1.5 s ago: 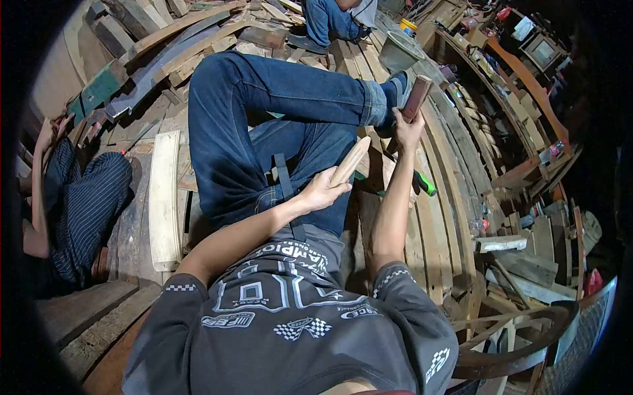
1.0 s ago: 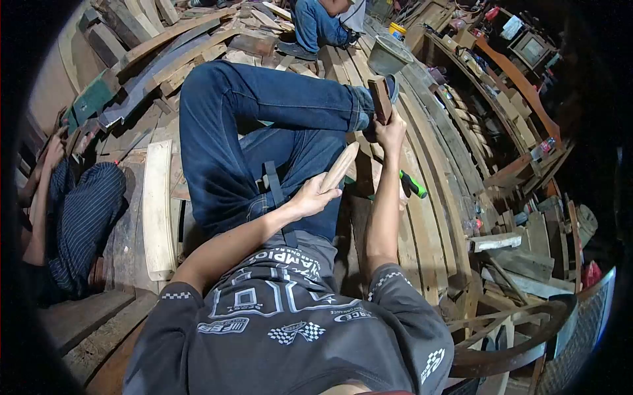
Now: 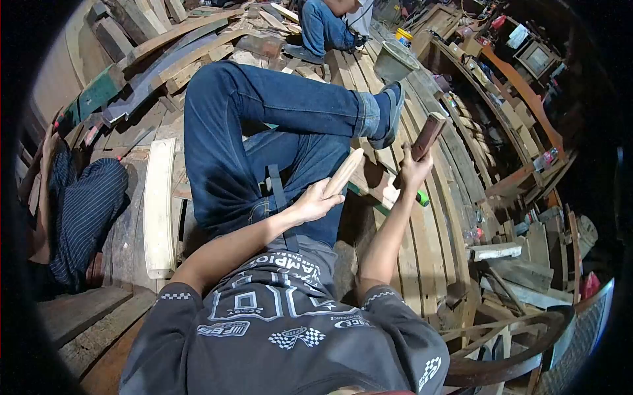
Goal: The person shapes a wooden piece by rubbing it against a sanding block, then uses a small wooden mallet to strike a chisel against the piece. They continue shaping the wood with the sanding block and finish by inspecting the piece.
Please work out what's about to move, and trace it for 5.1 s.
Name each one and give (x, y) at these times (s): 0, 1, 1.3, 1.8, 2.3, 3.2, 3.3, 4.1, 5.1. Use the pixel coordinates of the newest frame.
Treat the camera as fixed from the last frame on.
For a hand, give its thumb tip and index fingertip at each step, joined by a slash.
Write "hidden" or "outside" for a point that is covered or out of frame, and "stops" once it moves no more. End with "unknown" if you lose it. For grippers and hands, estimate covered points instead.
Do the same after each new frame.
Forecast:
reddish-brown sanding block: (426, 137) (402, 131) (403, 134) (438, 152) (421, 140) (407, 118) (403, 117) (409, 116) (411, 121)
right hand: (407, 143)/(412, 147) (376, 137)/(383, 145) (377, 135)/(381, 142) (413, 148)/(417, 153) (400, 144)/(405, 145) (391, 132)/(407, 127) (391, 129)/(411, 125) (389, 129)/(404, 129) (387, 130)/(396, 131)

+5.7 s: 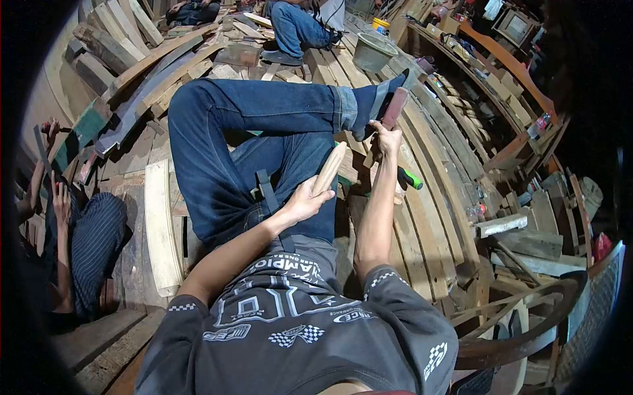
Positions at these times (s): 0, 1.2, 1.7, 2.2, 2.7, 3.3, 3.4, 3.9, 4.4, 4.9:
reddish-brown sanding block: (393, 110) (400, 111) (393, 103) (392, 102) (401, 110) (390, 100) (391, 100) (398, 107) (409, 142) (378, 174)
right hand: (371, 121)/(378, 120) (374, 115)/(382, 114) (370, 114)/(383, 114) (371, 114)/(384, 112) (375, 112)/(384, 112) (369, 111)/(388, 110) (370, 110)/(387, 110) (373, 113)/(384, 111) (381, 141)/(390, 145) (365, 185)/(367, 180)

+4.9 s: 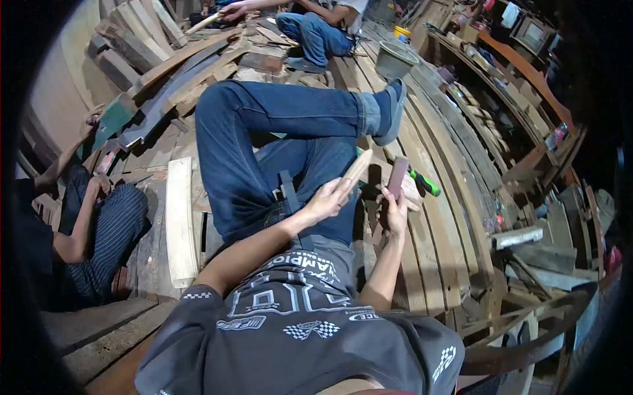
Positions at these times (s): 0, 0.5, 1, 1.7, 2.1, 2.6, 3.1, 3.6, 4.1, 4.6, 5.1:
pale tapered wooden piece: (352, 176) (355, 189) (355, 184) (352, 176) (348, 186) (351, 182) (345, 188) (350, 185) (349, 187) (352, 181) (350, 182)
reddish-brown sanding block: (397, 179) (382, 177) (380, 176) (348, 188) (369, 176) (353, 188) (363, 180) (375, 178) (373, 181) (357, 189) (358, 187)
left hand: (348, 181)/(349, 193) (356, 197)/(355, 194) (356, 196)/(356, 191) (346, 204)/(350, 185) (348, 204)/(352, 184) (346, 203)/(350, 180) (345, 205)/(347, 185) (344, 207)/(347, 185) (346, 208)/(348, 186) (344, 207)/(347, 181) (346, 208)/(347, 186)
right hand: (385, 189)/(387, 185) (377, 192)/(390, 180) (375, 190)/(386, 182) (354, 204)/(361, 185) (369, 194)/(377, 183) (360, 201)/(366, 186) (363, 196)/(372, 182) (369, 196)/(379, 182) (372, 195)/(380, 183) (362, 201)/(369, 184) (363, 202)/(370, 184)

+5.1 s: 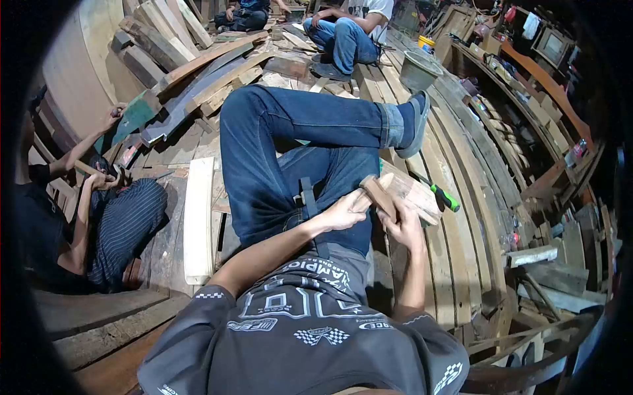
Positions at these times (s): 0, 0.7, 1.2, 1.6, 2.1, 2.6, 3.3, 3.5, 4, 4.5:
pale tapered wooden piece: (371, 193) (369, 197) (370, 196) (369, 189) (349, 203) (352, 198) (348, 192) (351, 193) (346, 199) (346, 198)
reddish-brown sanding block: (379, 198) (395, 191) (397, 190) (375, 201) (356, 213) (381, 199) (353, 206) (353, 205) (367, 194) (370, 189)
left hand: (366, 219)/(368, 197) (364, 218)/(372, 198) (365, 217)/(371, 201) (354, 213)/(367, 193) (333, 231)/(346, 214) (342, 221)/(347, 207) (340, 216)/(344, 196) stops
right hand: (383, 214)/(390, 197) (394, 207)/(403, 193) (392, 206)/(403, 193) (375, 219)/(385, 202) (353, 230)/(362, 212) (374, 219)/(393, 189) (361, 221)/(370, 189) (357, 222)/(365, 191) (364, 214)/(375, 183) (365, 210)/(380, 180)

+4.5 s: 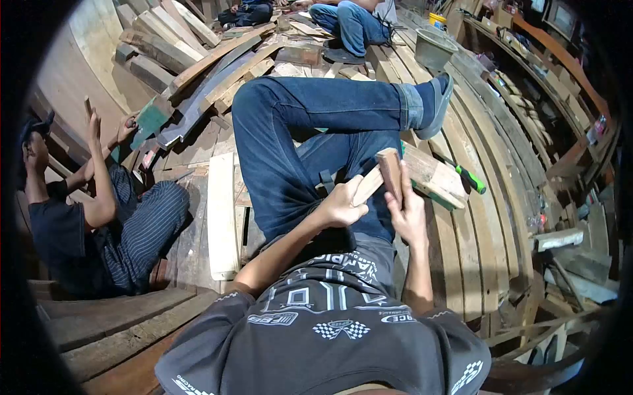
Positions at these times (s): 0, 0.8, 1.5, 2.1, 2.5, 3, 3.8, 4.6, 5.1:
reddish-brown sanding block: (392, 175) (402, 174) (383, 183) (393, 171) (370, 189) (371, 187) (380, 187) (393, 174) (393, 175)
right hand: (388, 197)/(402, 164) (396, 194)/(411, 163) (387, 199)/(400, 165) (390, 190)/(403, 159) (375, 207)/(379, 174) (376, 205)/(382, 172) (380, 205)/(387, 170) (391, 191)/(404, 159) (386, 197)/(396, 164)

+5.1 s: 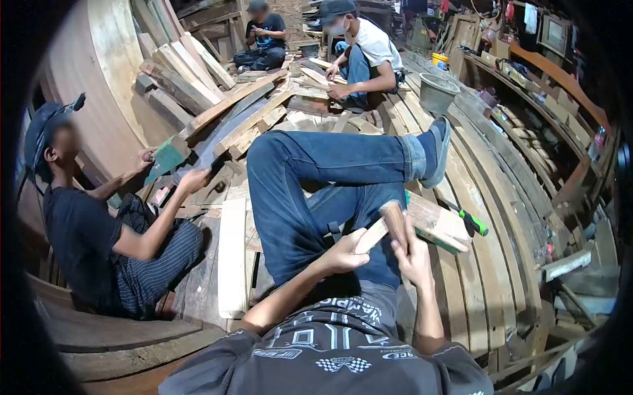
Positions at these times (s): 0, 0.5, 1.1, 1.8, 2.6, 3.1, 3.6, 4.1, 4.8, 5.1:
reddish-brown sanding block: (396, 226) (403, 221) (376, 236) (369, 241) (376, 236) (375, 242) (368, 243) (374, 240) (384, 232) (388, 228)
right hand: (390, 247)/(399, 216) (399, 241)/(413, 209) (382, 255)/(390, 221) (373, 259)/(379, 226) (379, 253)/(386, 220) (378, 260)/(384, 227) (375, 262)/(377, 229) (377, 259)/(383, 226) (381, 254)/(391, 221) (383, 252)/(392, 221)

